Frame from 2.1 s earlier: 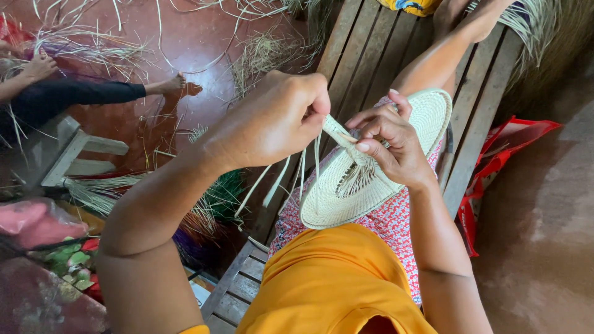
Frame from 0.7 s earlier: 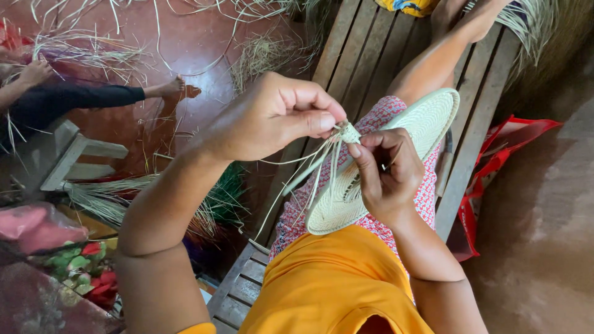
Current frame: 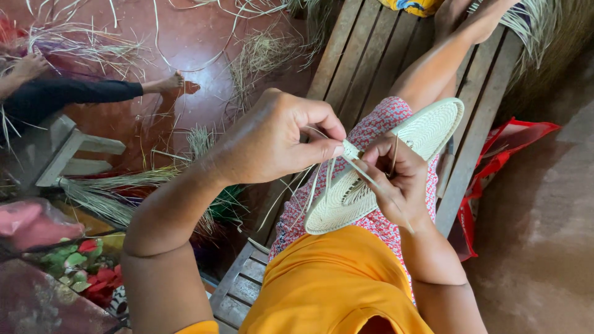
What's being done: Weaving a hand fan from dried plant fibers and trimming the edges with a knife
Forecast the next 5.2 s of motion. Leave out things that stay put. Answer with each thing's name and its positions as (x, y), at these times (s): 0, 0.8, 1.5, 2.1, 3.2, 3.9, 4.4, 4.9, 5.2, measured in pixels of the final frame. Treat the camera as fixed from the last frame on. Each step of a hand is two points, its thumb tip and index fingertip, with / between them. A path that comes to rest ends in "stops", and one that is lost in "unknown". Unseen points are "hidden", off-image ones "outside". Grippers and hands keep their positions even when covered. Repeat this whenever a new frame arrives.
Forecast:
woven straw hand fan: (379, 167) (378, 169) (380, 164) (377, 161) (373, 147) (369, 148) (372, 148) stops
thin pointed wooden pick: (394, 154) (400, 167) (447, 141) (425, 182) (424, 211) (404, 174) (382, 158) (378, 126) (368, 131)
left hand: (342, 146)/(338, 146) (349, 147)/(353, 142) (361, 118)/(362, 117) (327, 104)/(364, 90) (349, 102)/(350, 89) (347, 104)/(344, 91) (356, 112)/(351, 98) (355, 110)/(350, 101) (358, 112)/(351, 105)
right hand: (358, 161)/(366, 169) (369, 158)/(374, 166) (400, 177)/(401, 138) (374, 164)/(382, 163) (391, 214)/(412, 166) (358, 161)/(366, 153) (383, 162)/(365, 155) (383, 135)/(379, 125) (372, 142)/(378, 157)

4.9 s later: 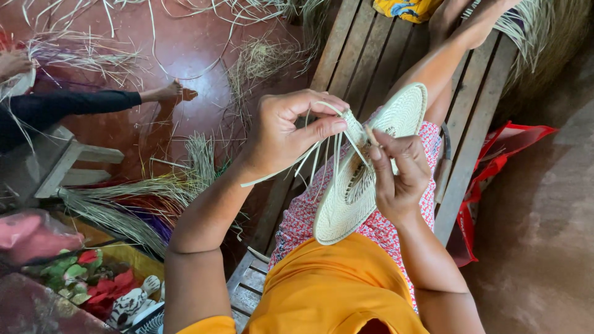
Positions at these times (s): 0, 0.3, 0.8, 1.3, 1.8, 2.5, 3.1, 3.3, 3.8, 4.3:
thin pointed wooden pick: (372, 137) (361, 144) (361, 149) (360, 145) (364, 141) (362, 142) (363, 143) (362, 140) (359, 143) hidden
left hand: (347, 124)/(342, 116) (350, 127)/(344, 119) (351, 128)/(344, 124) (351, 128)/(344, 125) (354, 128)/(348, 126) (353, 133)/(347, 130) (352, 133)/(349, 132) (351, 131)/(350, 131) (349, 126)/(366, 126) (364, 156)/(365, 149)
right hand: (377, 147)/(373, 137) (365, 154)/(373, 169) (364, 162)/(371, 176) (364, 156)/(370, 166) (369, 147)/(378, 151) (362, 146)/(373, 156) stops

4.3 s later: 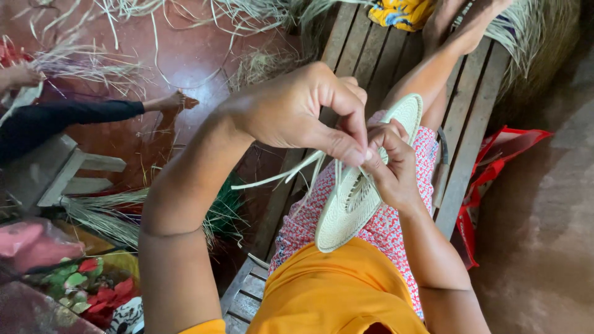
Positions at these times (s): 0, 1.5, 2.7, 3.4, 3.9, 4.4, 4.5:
thin pointed wooden pick: hidden (350, 137) (347, 143) (354, 149) (370, 153) (395, 135) (398, 134)
left hand: (363, 163)/(364, 156) (336, 120)/(327, 125) (332, 120)/(318, 126) (330, 125)/(328, 122) (338, 123)/(336, 121) (351, 122)/(348, 121) (352, 124)/(350, 122)
right hand: (363, 151)/(372, 159) (353, 140)/(363, 155) (349, 146)/(362, 159) (359, 158)/(365, 165) (378, 145)/(384, 145) (365, 155)/(358, 144) (368, 151)/(359, 143)

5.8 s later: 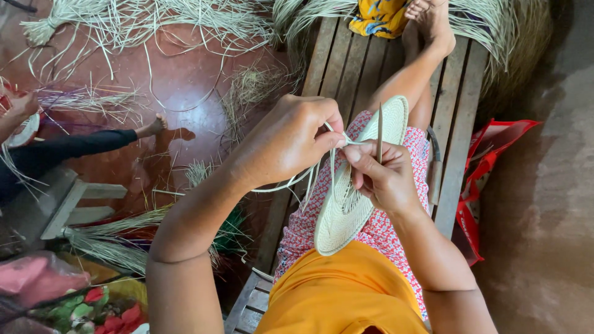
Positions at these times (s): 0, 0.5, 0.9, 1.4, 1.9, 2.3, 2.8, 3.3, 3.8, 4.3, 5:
thin pointed wooden pick: (380, 137) (381, 158) (373, 150) (357, 150) (376, 147) (410, 152) (380, 161) (375, 158) (381, 165) (379, 154) (402, 154)
left hand: (338, 136)/(333, 137) (333, 138)/(330, 137) (337, 136)/(332, 136) (335, 137)/(330, 136) (330, 136)/(329, 130) (333, 132)/(336, 145) (335, 153)/(342, 151) (338, 147)/(336, 152) (335, 147)/(337, 150) (341, 145)/(341, 147) (339, 160)/(362, 161)
right hand: (349, 155)/(346, 156) (336, 164)/(346, 158) (343, 148)/(351, 151) (344, 151)/(351, 149) (361, 157)/(364, 157) (384, 154)/(381, 151) (348, 174)/(356, 173) (346, 166)/(354, 166) (342, 165)/(354, 155) (348, 159)/(353, 153) (369, 173)/(368, 179)

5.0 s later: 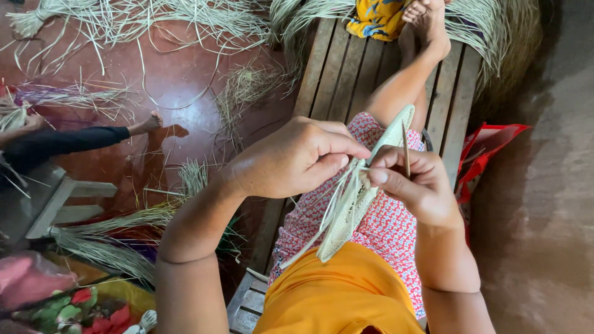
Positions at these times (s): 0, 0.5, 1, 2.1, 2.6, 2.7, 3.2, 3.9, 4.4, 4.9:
woven straw hand fan: (359, 186) (363, 184) (372, 179) (404, 157) (406, 156) (405, 159) (403, 160) (398, 157) (398, 154) (394, 161)
thin pointed wooden pick: (407, 153) (410, 134) (425, 107) (471, 134) (474, 128) (473, 131) (476, 132) (468, 132) stops
left hand: (346, 157)/(369, 158) (351, 183)/(377, 148) (370, 148)/(387, 122) (452, 134)/(451, 129) (450, 132)/(466, 111) (455, 143)/(474, 109) (490, 49)/(483, 51) (399, 112)/(396, 106) (425, 130)/(424, 127) (402, 127)/(403, 121)
right hand: (373, 171)/(372, 178) (388, 157)/(384, 161) (415, 133)/(392, 130) (433, 154)/(436, 153) (442, 142)/(445, 143) (442, 143)/(447, 139) (441, 142)/(447, 126) (428, 142)/(431, 138) (422, 143)/(426, 146) (427, 142)/(431, 145)

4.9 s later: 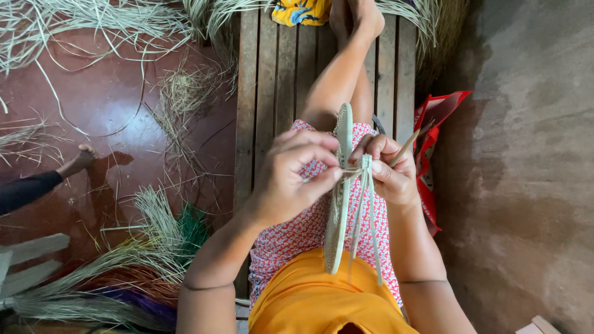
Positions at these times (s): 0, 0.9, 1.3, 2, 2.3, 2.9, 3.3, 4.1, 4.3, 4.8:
woven straw hand fan: (340, 189) (339, 191) (339, 192) (332, 185) (332, 186) (334, 186) (327, 185) (317, 188) (324, 187) (340, 192)
thin pointed wooden pick: (404, 148) (397, 148) (396, 147) (381, 141) (381, 143) (381, 148) (374, 139) (388, 130) (426, 147) (460, 219)
left hand: (335, 168)/(335, 164) (352, 168)/(363, 170) (352, 174)/(383, 174) (358, 147)/(342, 150) (354, 143)/(344, 158) (345, 170)/(346, 159) (333, 157)/(330, 149) (310, 151)/(308, 142) (330, 159)/(328, 151) (344, 156)/(355, 157)
right hand: (369, 165)/(373, 164) (367, 165)/(370, 165) (364, 162)/(369, 162) (348, 157)/(354, 156) (349, 159)/(352, 158) (344, 165)/(349, 161) (340, 155)/(337, 148) (358, 134)/(353, 134) (394, 147)/(385, 150) (415, 185)/(421, 185)

